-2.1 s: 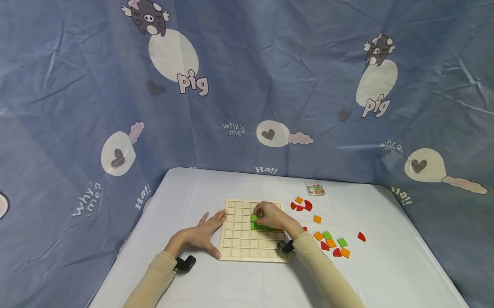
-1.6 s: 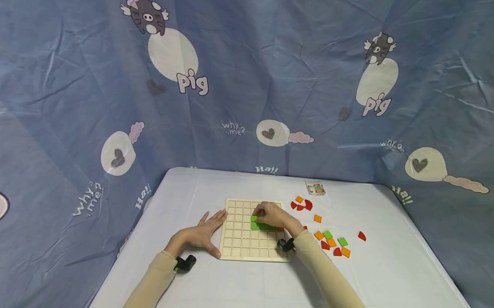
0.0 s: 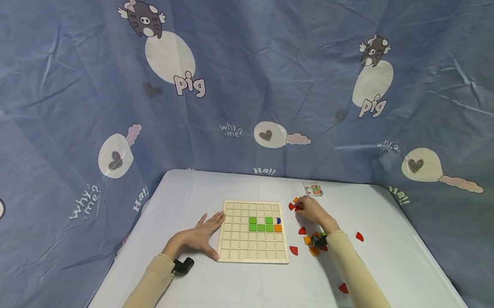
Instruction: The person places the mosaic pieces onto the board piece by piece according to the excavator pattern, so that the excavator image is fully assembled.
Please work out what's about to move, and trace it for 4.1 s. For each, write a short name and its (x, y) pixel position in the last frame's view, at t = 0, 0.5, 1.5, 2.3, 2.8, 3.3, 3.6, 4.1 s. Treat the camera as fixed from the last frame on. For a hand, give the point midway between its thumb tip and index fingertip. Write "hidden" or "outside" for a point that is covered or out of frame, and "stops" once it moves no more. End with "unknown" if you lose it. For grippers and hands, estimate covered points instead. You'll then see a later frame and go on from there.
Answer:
red quarter-circle tile: hidden (298, 209) (296, 216) (263, 219) (261, 220) (261, 220) (261, 220) hidden
right hand: (291, 209) (290, 211) (291, 217) (258, 220) (256, 221) (256, 221) (256, 220) (249, 220)

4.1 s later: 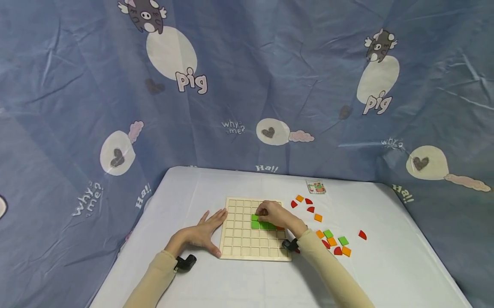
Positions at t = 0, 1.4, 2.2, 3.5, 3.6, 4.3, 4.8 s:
right hand: (251, 218) (262, 216) (332, 236) (333, 237) (332, 236) (300, 226) (297, 227)

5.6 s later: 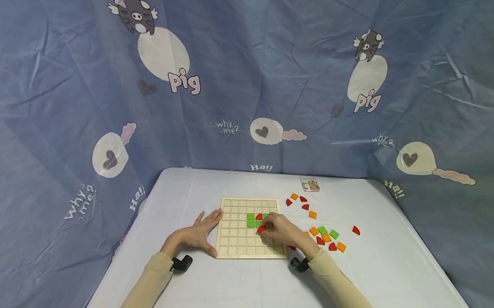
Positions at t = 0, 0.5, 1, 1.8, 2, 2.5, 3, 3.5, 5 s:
red quarter-circle tile: (261, 229) (251, 232) stops
orange square tile: (313, 215) (313, 215) (313, 215) (313, 215) (313, 214) (313, 214) (312, 214) (296, 216) (259, 233)
right hand: (257, 230) (247, 233) (246, 233) (281, 217) (301, 212) (307, 215) (306, 216) (291, 218) (254, 233)

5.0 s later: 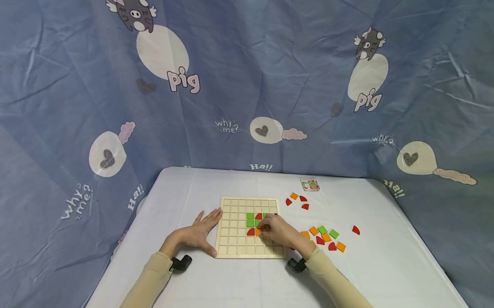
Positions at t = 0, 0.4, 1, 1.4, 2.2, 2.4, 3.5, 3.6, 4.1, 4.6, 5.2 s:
orange square tile: (313, 230) (313, 230) (314, 230) (314, 229) (312, 228) (310, 228) (266, 232) stops
right hand: (254, 232) (267, 228) (308, 229) (308, 230) (306, 230) (305, 229) (262, 232) stops

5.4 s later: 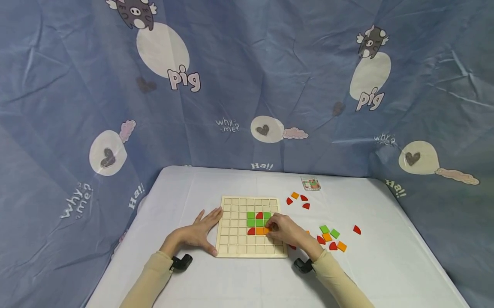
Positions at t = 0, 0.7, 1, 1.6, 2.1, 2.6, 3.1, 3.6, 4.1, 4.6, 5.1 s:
red quarter-circle tile: (306, 206) (306, 206) (306, 205) (309, 208) (306, 210) (283, 226) (276, 230) stops
right hand: (261, 232) (298, 205) (298, 207) (303, 211) (300, 212) (278, 228) (271, 233) (270, 232) (265, 230) (261, 231) (275, 229)

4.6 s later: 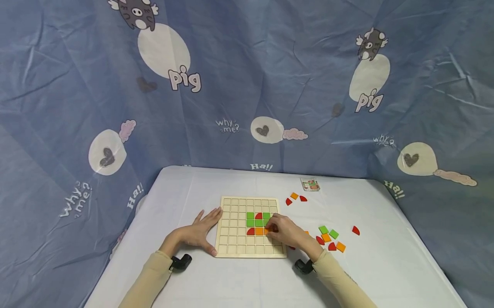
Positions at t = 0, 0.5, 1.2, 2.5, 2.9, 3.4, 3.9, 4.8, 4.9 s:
red quarter-circle tile: (293, 247) (293, 247) (293, 242) (287, 234) (278, 239) stops
right hand: (261, 232) (274, 229) (289, 243) (281, 237) (271, 241) (272, 241) (282, 214) (289, 198) (289, 198)

